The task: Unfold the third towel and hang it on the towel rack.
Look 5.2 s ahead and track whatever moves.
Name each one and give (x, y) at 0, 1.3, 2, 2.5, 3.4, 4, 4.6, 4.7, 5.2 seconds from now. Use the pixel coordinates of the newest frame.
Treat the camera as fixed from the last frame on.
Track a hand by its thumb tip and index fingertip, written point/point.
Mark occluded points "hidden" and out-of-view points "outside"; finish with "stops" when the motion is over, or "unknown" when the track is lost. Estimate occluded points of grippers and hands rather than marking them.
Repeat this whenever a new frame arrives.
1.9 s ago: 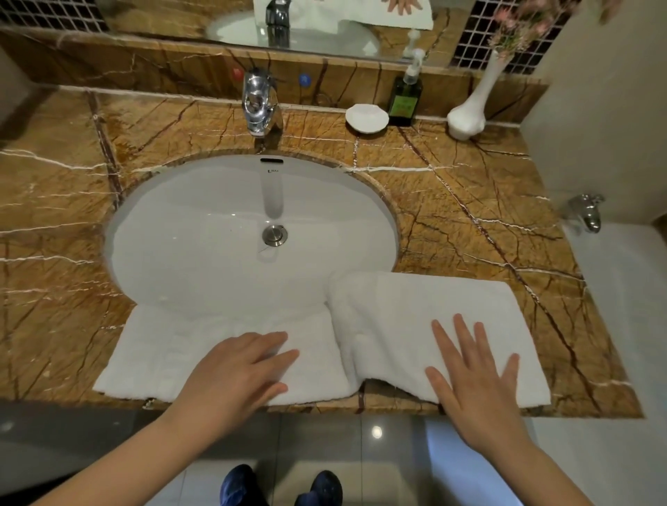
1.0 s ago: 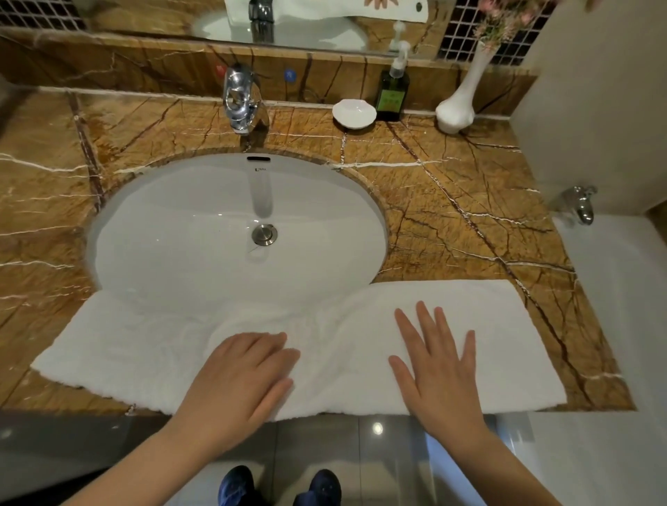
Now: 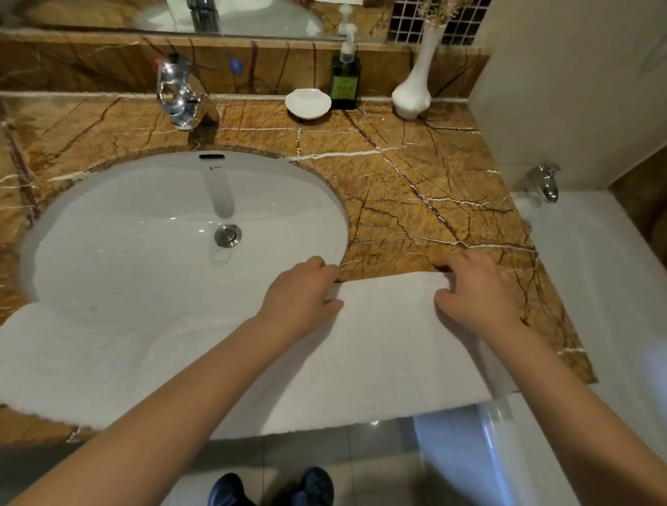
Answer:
white hand towel: (250, 365) (244, 367) (246, 361) (242, 358) (238, 357) (242, 355) stops
left hand: (339, 298)/(341, 278) (401, 296)/(400, 287) (396, 274)/(408, 277) (429, 273)/(420, 284) (407, 289)/(384, 275) (446, 321)/(439, 312) (466, 337)/(457, 334) (469, 340)/(463, 338) (481, 344)/(484, 347)
right hand: (446, 294)/(436, 263) (454, 311)/(442, 302) (457, 315)/(451, 300) (455, 278)/(463, 293) (454, 266)/(466, 267) (451, 247)/(457, 251) stops

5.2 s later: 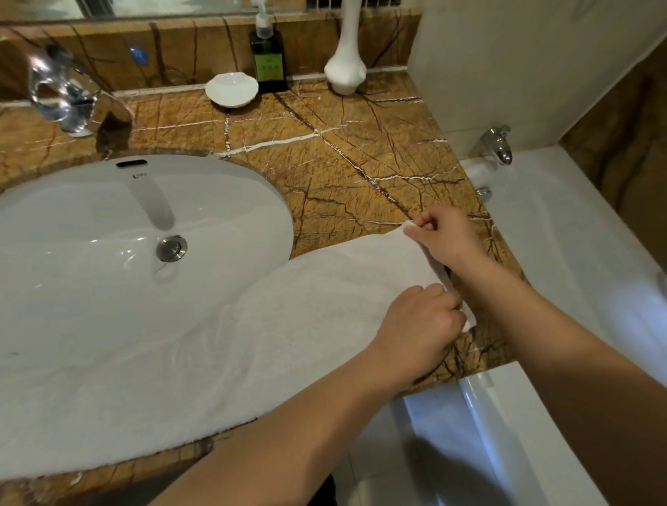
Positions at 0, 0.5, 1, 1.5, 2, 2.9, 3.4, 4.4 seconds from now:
white hand towel: (193, 381) (217, 358) (214, 348) (222, 345) (222, 357) (215, 357) (193, 357) (214, 373)
left hand: (444, 327)/(448, 329) (444, 325)/(445, 323) (362, 319)/(370, 277) (344, 314)/(348, 276) (324, 338)/(317, 298) (136, 395)/(141, 378) (131, 372)/(136, 371) (26, 445)/(32, 424)
right hand: (405, 226)/(413, 230) (409, 226)/(418, 231) (421, 230)/(427, 235) (376, 279)/(375, 253) (370, 313)/(371, 271) (322, 326)/(325, 285) (208, 349)/(211, 308) (128, 438)/(119, 434)

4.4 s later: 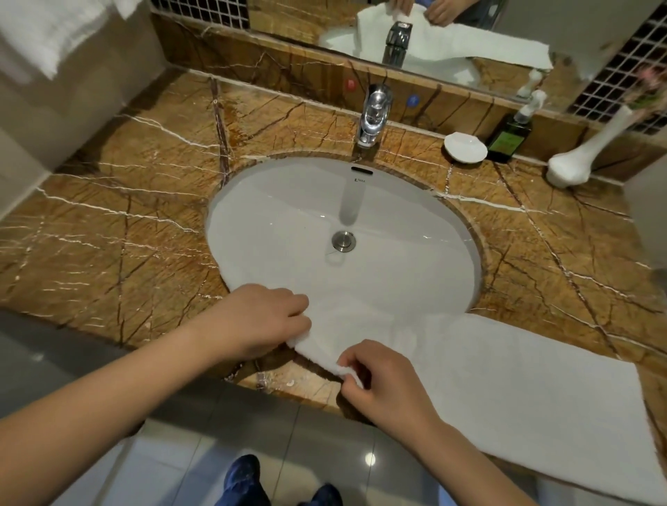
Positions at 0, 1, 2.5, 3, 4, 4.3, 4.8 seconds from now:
white hand towel: (422, 365) (407, 377) (342, 355) (338, 367) (318, 354) (325, 357) (335, 357)
left hand: (270, 340)/(284, 328) (234, 303)/(228, 284) (204, 259)/(196, 281) (193, 276)/(182, 284) (206, 302)/(212, 268) (257, 324)/(269, 293) (306, 332)/(317, 300)
right hand: (345, 376)/(336, 369) (239, 392)/(254, 354) (221, 255)/(221, 260) (213, 247)/(217, 252) (233, 316)/(261, 280) (270, 333)/(295, 299) (422, 343)/(432, 314)

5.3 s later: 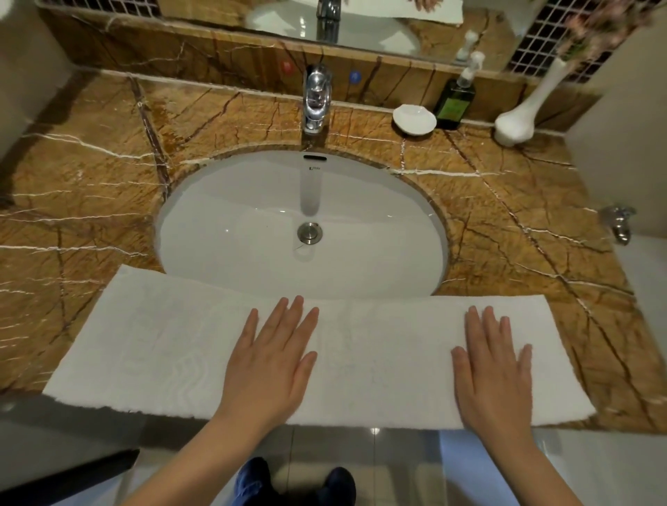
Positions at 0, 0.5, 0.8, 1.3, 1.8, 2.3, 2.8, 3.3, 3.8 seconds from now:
white hand towel: (323, 360) (336, 367) (332, 366) (323, 359) (290, 338) (177, 295) outside hidden hidden
left hand: (307, 350)/(306, 313) (305, 347)/(295, 310) (285, 385)/(217, 379) (315, 391)/(287, 394) (263, 358)/(235, 343) (51, 324)/(28, 280) unknown
right hand: (464, 346)/(476, 311) (444, 337)/(443, 307) (332, 300)/(329, 298) (315, 316)/(323, 318) (277, 287)/(291, 290) (170, 202)/(184, 227) outside unknown

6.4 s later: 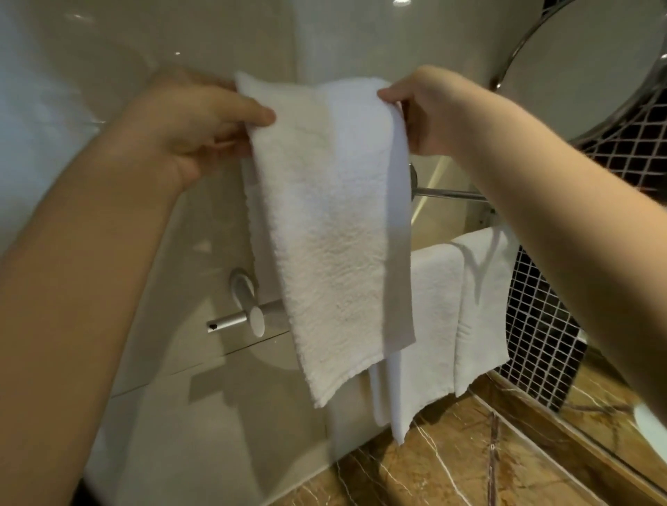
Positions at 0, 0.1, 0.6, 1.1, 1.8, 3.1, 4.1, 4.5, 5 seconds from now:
white hand towel: hidden (329, 249) (332, 325) (324, 358) (334, 365) (326, 352) (327, 357) (322, 352) (320, 351)

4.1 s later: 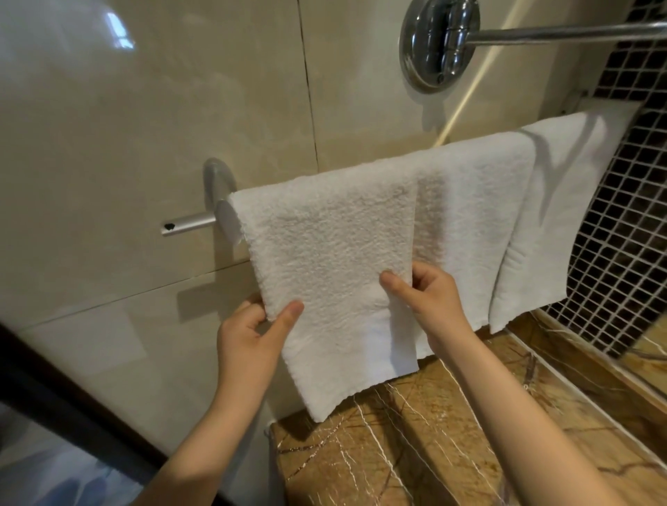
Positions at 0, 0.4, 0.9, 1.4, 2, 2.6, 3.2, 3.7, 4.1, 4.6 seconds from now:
white hand towel: (336, 280) (332, 275) (332, 274) (334, 273) (331, 277) (332, 279) (331, 280) (331, 270) (339, 277) (342, 294)
left hand: (299, 305)/(295, 323) (319, 357)/(317, 353) (319, 367)/(317, 360) (322, 390)/(321, 394) (327, 414)/(316, 417) (333, 412)/(326, 427) (333, 413)/(326, 413) (332, 410)/(329, 400) (275, 374)/(285, 348) (253, 213)/(253, 184)
right hand: (383, 274)/(384, 285) (375, 318)/(391, 339) (372, 334)/(370, 328) (376, 357)/(375, 349) (376, 364)/(377, 358) (387, 369)/(384, 368) (388, 368)/(388, 370) (324, 406)/(317, 397) (322, 414)/(316, 412) (318, 418)/(316, 417)

